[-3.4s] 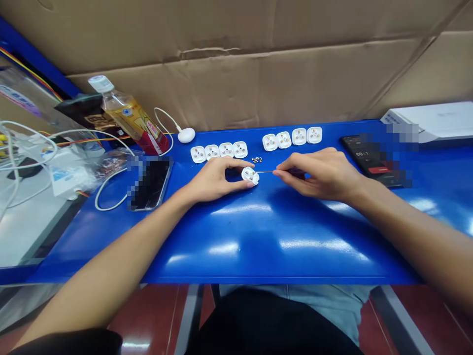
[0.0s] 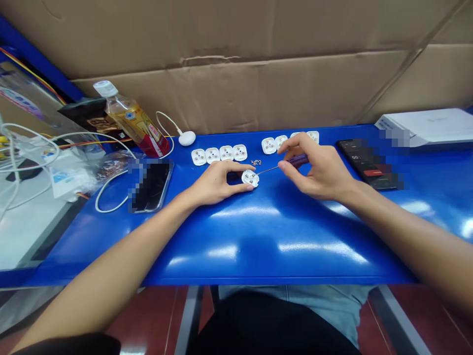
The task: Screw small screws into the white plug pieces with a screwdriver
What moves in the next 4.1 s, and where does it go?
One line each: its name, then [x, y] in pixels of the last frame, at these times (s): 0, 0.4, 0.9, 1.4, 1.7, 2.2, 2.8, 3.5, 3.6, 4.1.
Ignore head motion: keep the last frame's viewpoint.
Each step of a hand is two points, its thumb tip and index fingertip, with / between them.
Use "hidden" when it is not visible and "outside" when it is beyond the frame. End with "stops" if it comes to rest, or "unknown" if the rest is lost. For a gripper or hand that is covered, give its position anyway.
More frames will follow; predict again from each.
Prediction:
white plug piece: [250, 178] [250, 179] [250, 179] [250, 179] [250, 179] [250, 179] [249, 178] [249, 177] [250, 178] [256, 146]
screwdriver with dark red handle: [285, 165] [285, 166] [284, 167] [284, 167] [284, 168] [283, 165] [288, 157] [286, 153] [288, 150] [303, 146]
left hand: [257, 189]/[259, 170] [257, 190]/[259, 171] [257, 189]/[259, 170] [256, 189]/[259, 170] [257, 189]/[259, 170] [257, 190]/[260, 173] [255, 187]/[259, 171] [251, 174]/[246, 174] [252, 173]/[247, 176] [259, 141]/[259, 139]
right hand: [280, 164]/[281, 158] [280, 165]/[281, 160] [280, 164]/[282, 159] [279, 164]/[283, 158] [280, 164]/[282, 161] [278, 168]/[279, 164] [279, 151]/[293, 158] [285, 154]/[284, 155] [288, 152]/[287, 152] [295, 148]/[295, 150]

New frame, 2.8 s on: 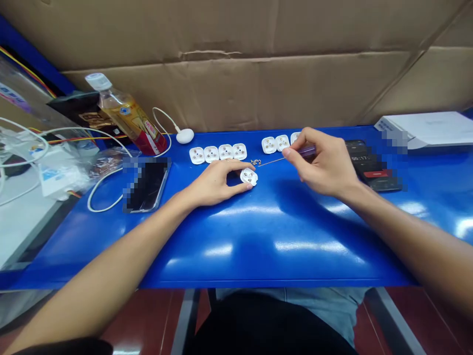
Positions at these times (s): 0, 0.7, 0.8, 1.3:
white plug piece: [248, 177] [249, 177] [249, 178] [256, 145]
screwdriver with dark red handle: [289, 157] [287, 153] [289, 150] [305, 147]
left hand: [254, 187]/[259, 171] [251, 174]/[246, 174] [252, 173]/[246, 176] [259, 140]/[259, 139]
right hand: [280, 151]/[294, 158] [286, 154]/[285, 155] [289, 152]/[287, 152] [296, 148]/[296, 150]

